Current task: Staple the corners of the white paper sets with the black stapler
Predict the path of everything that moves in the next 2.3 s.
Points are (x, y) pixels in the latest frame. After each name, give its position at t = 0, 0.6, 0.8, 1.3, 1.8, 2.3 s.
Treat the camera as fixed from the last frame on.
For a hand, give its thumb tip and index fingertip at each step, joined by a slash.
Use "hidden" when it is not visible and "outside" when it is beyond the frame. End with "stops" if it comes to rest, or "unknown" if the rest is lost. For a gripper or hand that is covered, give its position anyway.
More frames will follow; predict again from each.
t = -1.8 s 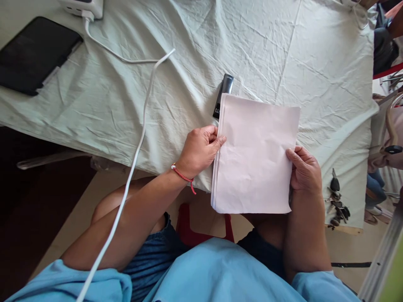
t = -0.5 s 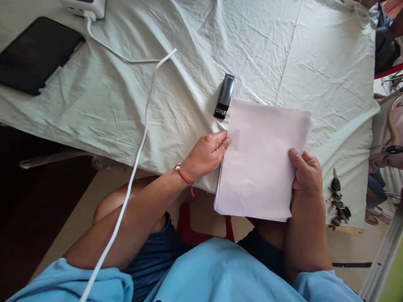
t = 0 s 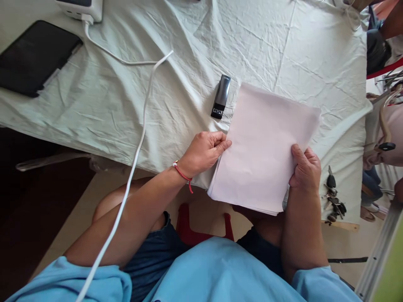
stack of white paper sheets: (262, 148) (268, 144) (268, 144) (279, 143) (279, 143) (268, 147)
left hand: (232, 143)/(221, 154) (234, 151)/(229, 156) (233, 149)/(226, 160) (237, 156)/(224, 163) (237, 155)/(217, 162) (249, 150)/(248, 149)
right hand: (293, 144)/(293, 142) (304, 142)/(302, 141) (304, 143)/(303, 142) (315, 145)/(317, 146) (317, 146)/(320, 147) (303, 145)/(305, 146)

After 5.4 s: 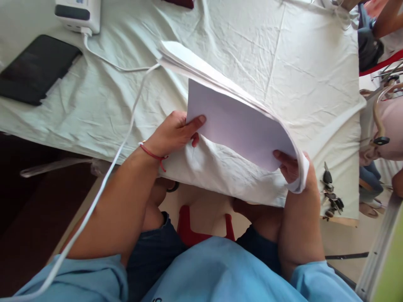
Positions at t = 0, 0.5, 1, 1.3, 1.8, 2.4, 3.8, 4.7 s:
stack of white paper sheets: (238, 117) (257, 143) (254, 185) (253, 175) (243, 178) (246, 178) (248, 168) (249, 169)
left hand: (209, 118)/(198, 136) (222, 152)/(195, 167) (222, 181)/(197, 186) (221, 173)/(194, 179) (204, 122)/(202, 124) (202, 120)/(200, 106) (201, 118)/(209, 114) (203, 119)/(217, 103)

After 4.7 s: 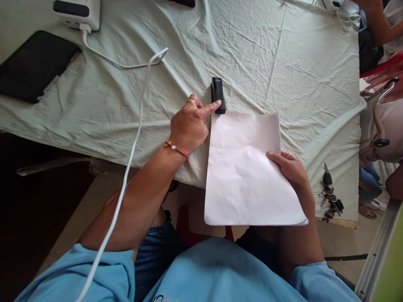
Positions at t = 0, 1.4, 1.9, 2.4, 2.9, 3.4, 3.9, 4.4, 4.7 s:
stack of white paper sheets: (249, 169) (254, 144) (251, 148) (256, 145) (261, 147) (255, 146) (256, 146) (255, 144) (253, 148)
left hand: (203, 118)/(218, 103) (228, 132)/(215, 146) (223, 128)/(221, 134) (225, 125)/(216, 121) (233, 125)/(229, 124) (240, 129)/(230, 138) (235, 132)/(225, 132) (231, 124)/(229, 139) (235, 131)/(228, 139)
right hand: (265, 154)/(265, 157) (280, 137)/(277, 135) (277, 136)/(279, 131) (290, 133)/(293, 131) (289, 134)/(294, 131) (286, 133)/(289, 132) stops

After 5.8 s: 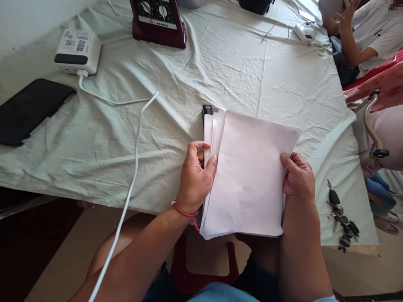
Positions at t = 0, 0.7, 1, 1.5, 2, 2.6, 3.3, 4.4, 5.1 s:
stack of white paper sheets: (248, 174) (251, 171) (250, 172) (248, 173) (250, 173) (251, 172) (249, 177) (247, 185) (248, 193)
left hand: (219, 157)/(210, 149) (226, 158)/(217, 152) (223, 158)/(218, 162) (216, 159)/(211, 157) (228, 159)/(222, 157) (226, 159)/(222, 159) (223, 158)/(219, 162) (235, 171)/(230, 165) (248, 179)/(240, 173)
right hand: (281, 153)/(283, 152) (283, 155)/(288, 154) (283, 154)/(286, 153) (280, 155)/(285, 154) (281, 155)/(285, 154) (281, 154)/(284, 154) (281, 154)/(285, 154) (284, 154)/(279, 151) (289, 162)/(282, 154)

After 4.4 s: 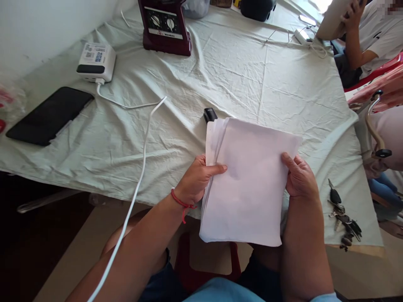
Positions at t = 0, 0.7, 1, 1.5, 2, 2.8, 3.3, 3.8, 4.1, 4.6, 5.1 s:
stack of white paper sheets: (247, 182) (249, 190) (250, 192) (247, 192) (246, 191) (237, 121) (258, 170) (263, 147) (264, 141) (252, 200) (254, 196)
left hand: (236, 168)/(232, 163) (248, 175)/(241, 171) (249, 181)/(243, 173) (243, 162)/(236, 172) (240, 163)/(237, 168) (206, 128)/(199, 122) (213, 157)/(214, 144) (216, 152)/(213, 154) (217, 146)/(214, 160) (224, 176)/(209, 189) (219, 157)/(217, 158)
right hand: (283, 153)/(279, 150) (288, 161)/(282, 153) (289, 160)/(284, 156) (276, 158)/(276, 156) (276, 158)/(274, 159) (270, 161)/(277, 149) (285, 178)/(295, 171) (287, 171)/(297, 159) (285, 171)/(292, 160) (305, 178)/(296, 168) (278, 183)/(271, 183)

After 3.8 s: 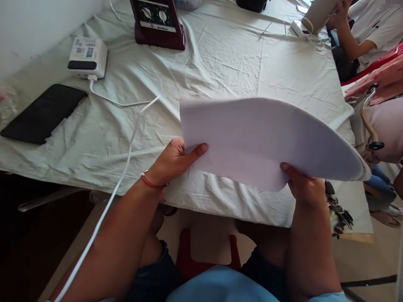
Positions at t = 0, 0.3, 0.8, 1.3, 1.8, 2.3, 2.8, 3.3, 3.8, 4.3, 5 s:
stack of white paper sheets: (258, 141) (259, 135) (247, 193) (250, 189) (249, 187) (249, 184) (252, 187) (251, 185) (250, 186) (253, 173) (250, 164)
left hand: (211, 147)/(209, 149) (212, 141)/(210, 155) (220, 170)/(206, 183) (215, 153)/(213, 154) (204, 143)/(199, 127) (202, 140)/(211, 121) (201, 144)/(212, 140) (203, 139)/(214, 122) (196, 143)/(216, 128) (201, 142)/(216, 123) (232, 152)/(221, 165)
right hand: (282, 165)/(292, 152) (280, 165)/(286, 154) (298, 171)/(291, 162) (273, 176)/(267, 177) (270, 171)/(267, 172) (270, 170)/(268, 170) (271, 170)/(273, 171) (270, 169)/(270, 170) (270, 169)/(271, 171) (277, 165)/(276, 164) (283, 163)/(278, 158)

